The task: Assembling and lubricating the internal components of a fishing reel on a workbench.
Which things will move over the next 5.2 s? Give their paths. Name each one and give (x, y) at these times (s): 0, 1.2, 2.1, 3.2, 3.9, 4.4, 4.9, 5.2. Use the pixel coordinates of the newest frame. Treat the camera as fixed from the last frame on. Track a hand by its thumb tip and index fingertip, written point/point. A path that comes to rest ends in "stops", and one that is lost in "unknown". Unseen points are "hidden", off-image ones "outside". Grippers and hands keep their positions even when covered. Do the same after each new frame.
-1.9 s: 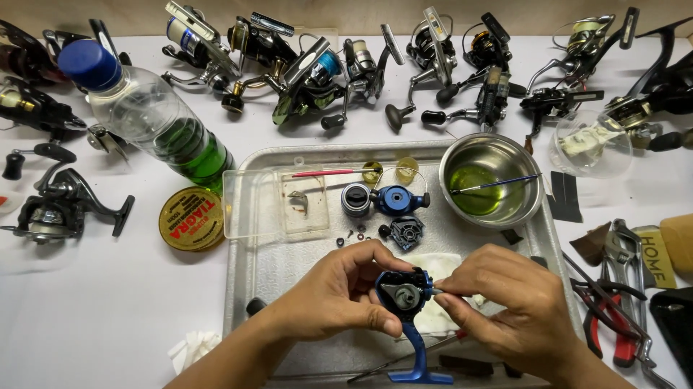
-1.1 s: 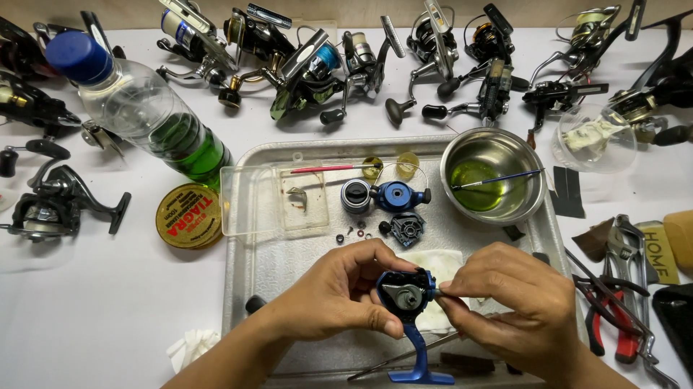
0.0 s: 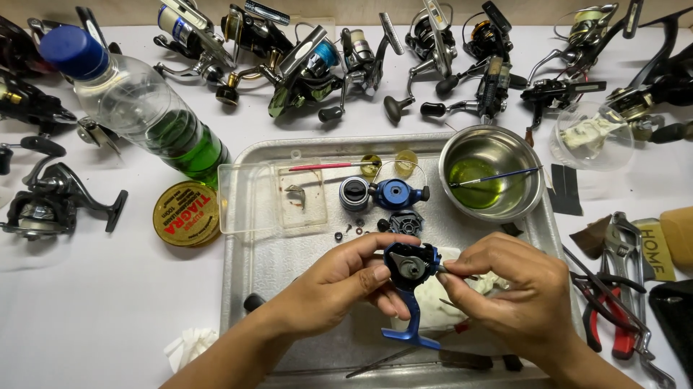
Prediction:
blue fishing reel body: (410, 272) (398, 271) (395, 274) (394, 272) (400, 267) (398, 265) (403, 272) (402, 277)
red-handled brush: (330, 165) (330, 165) (330, 165) (330, 165) (330, 165) (330, 165) (318, 168) (322, 134)
left hand: (389, 270)/(417, 243) (386, 274)/(411, 250) (386, 273)/(409, 253) (381, 271)/(406, 255) (391, 269)/(412, 248) (386, 266)/(407, 244) (389, 271)/(412, 248) (389, 274)/(414, 252)
right hand: (440, 274)/(447, 269) (423, 273)/(437, 284) (419, 277)/(436, 288) (439, 282)/(438, 268) (454, 273)/(452, 265) (394, 196)/(403, 193) (319, 181)/(343, 167) (328, 139)/(332, 140)

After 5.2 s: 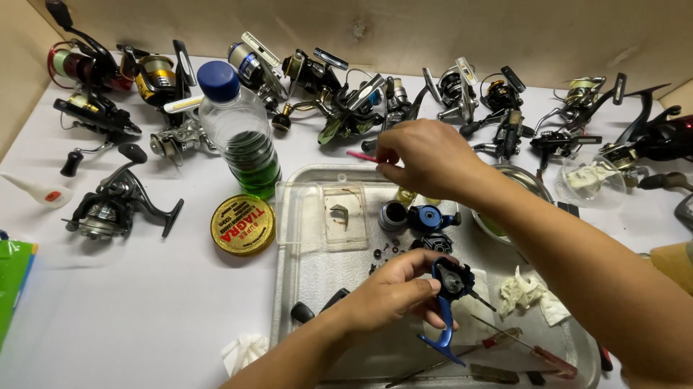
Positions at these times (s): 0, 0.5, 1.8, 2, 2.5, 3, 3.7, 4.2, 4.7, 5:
blue fishing reel body: (449, 285) (447, 282) (457, 295) (458, 294) (458, 294) (457, 291) (457, 288) (459, 292) stops
red-handled brush: (375, 160) (412, 165) (532, 269) (532, 270) (526, 288) (530, 293) (533, 304) (539, 290) (539, 288) (534, 286)
left hand: (441, 282)/(457, 265) (437, 280)/(456, 264) (449, 290)/(466, 277) (451, 289)/(466, 278) (453, 289)/(469, 279) (450, 287)/(464, 277) (450, 284)/(464, 275) (451, 288)/(467, 279) stops
right hand: (384, 163)/(386, 166) (409, 176)/(412, 173) (522, 278)/(522, 268) (520, 276)/(522, 267) (514, 295)/(510, 287) (510, 293)/(514, 284) (511, 299)/(516, 294) (519, 290)/(523, 281) (523, 287)/(524, 280) (515, 285)/(517, 279)

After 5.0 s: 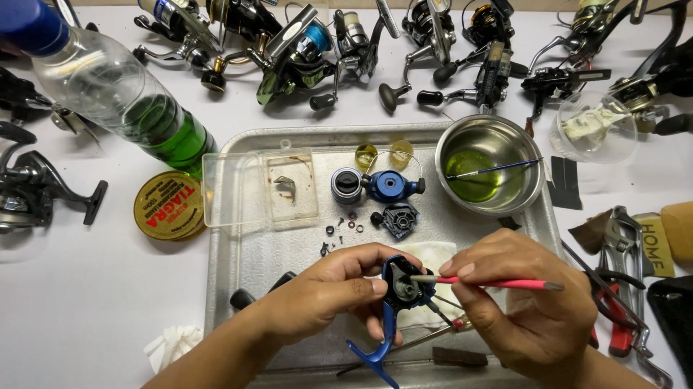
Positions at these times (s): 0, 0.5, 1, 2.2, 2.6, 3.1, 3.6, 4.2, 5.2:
red-handled brush: (484, 282) (476, 280) (485, 286) (483, 292) (473, 262) (475, 286) (480, 289) (484, 298) (517, 283)
right hand: (459, 282)/(462, 274) (453, 281)/(461, 273) (462, 284)/(467, 276) (460, 292)/(465, 285) (455, 269)/(463, 256) (449, 290)/(459, 279) (458, 286)/(467, 277) (458, 295)/(469, 290) (494, 283)/(503, 274)

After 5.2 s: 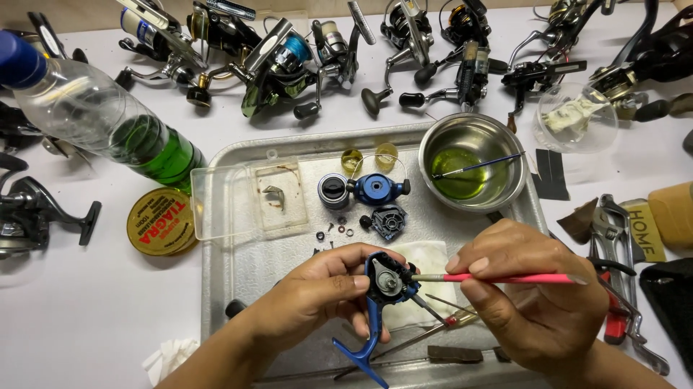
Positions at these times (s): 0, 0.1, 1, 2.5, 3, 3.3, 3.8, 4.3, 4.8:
blue fishing reel body: (388, 283) (388, 283) (386, 296) (336, 229) (310, 209) (307, 205) (292, 199) (286, 200) (300, 203)
red-handled brush: (493, 278) (499, 273) (279, 158) (317, 169) stops
blue reel side cover: (388, 223) (388, 223) (388, 223) (388, 223) (388, 223) (388, 223) (388, 223) (388, 223) (416, 228)
left hand: (372, 283)/(404, 266) (372, 285)/(402, 263) (370, 296)/(398, 274) (320, 237)/(343, 197) (293, 219)/(314, 179) (290, 215)/(309, 177) (276, 212)/(290, 171) (272, 215)/(283, 172) (284, 219)/(295, 177)
right hand: (469, 279)/(476, 270) (474, 274)/(482, 265) (286, 161)/(285, 161) (534, 194)/(533, 219) (536, 186)/(517, 177) (526, 198)/(502, 202) (459, 226)/(437, 222) (377, 251)/(397, 209) (404, 258)/(409, 206)

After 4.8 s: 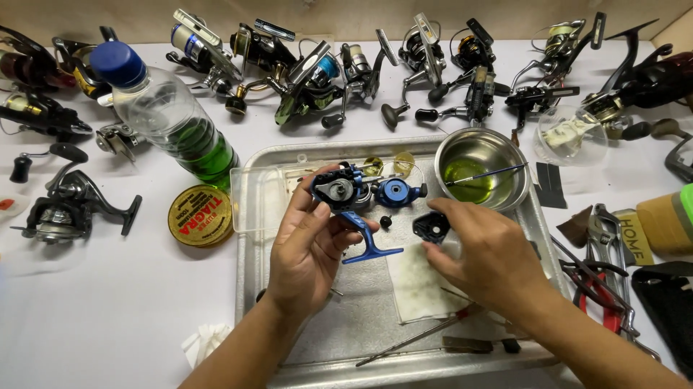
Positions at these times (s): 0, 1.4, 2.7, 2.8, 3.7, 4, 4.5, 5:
blue fishing reel body: (340, 194) (405, 248) (415, 268) (416, 268) (412, 257) (412, 257) (411, 266) (413, 259)
blue reel side cover: (431, 227) (502, 285) (413, 255) (414, 255) (498, 241) (482, 241) (410, 254) (464, 225)
left hand: (327, 206)/(335, 173) (392, 251)/(410, 225) (402, 267)/(422, 237) stops
right hand: (423, 250)/(429, 204) (529, 297)/(499, 270) (409, 286)/(426, 248) (410, 286)/(427, 248) (538, 226)/(488, 221) (504, 263)/(504, 241) (408, 281)/(427, 250) (473, 251)/(486, 218)

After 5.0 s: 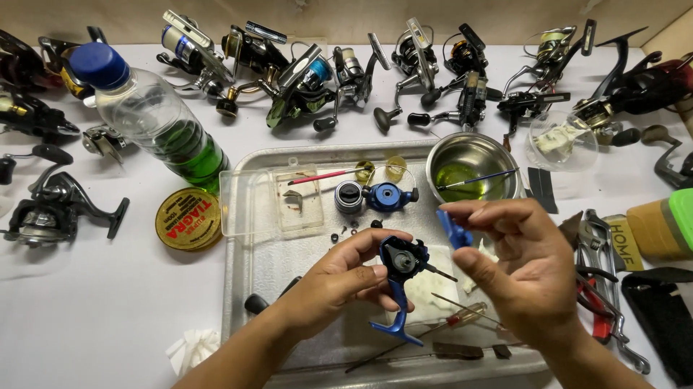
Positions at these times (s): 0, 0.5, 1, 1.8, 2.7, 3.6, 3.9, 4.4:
blue fishing reel body: (402, 265) (401, 262) (269, 177) (283, 231) (397, 262) (398, 268) stops
blue reel side cover: (454, 230) (458, 232) (528, 234) (535, 253) (393, 244) stops
left hand: (390, 270)/(410, 240) (388, 267)/(409, 238) (248, 195)/(272, 149) (268, 245)/(281, 203) (384, 259)/(400, 230) (386, 266)/(399, 236) (385, 265)/(399, 235) (379, 263)/(398, 236)
right hand: (461, 257)/(474, 224) (465, 255)/(480, 225) (551, 260)/(559, 229) (568, 263)/(555, 242) (388, 274)/(406, 238) (395, 285)/(403, 244) (400, 270)/(404, 238) (398, 269)/(401, 240)

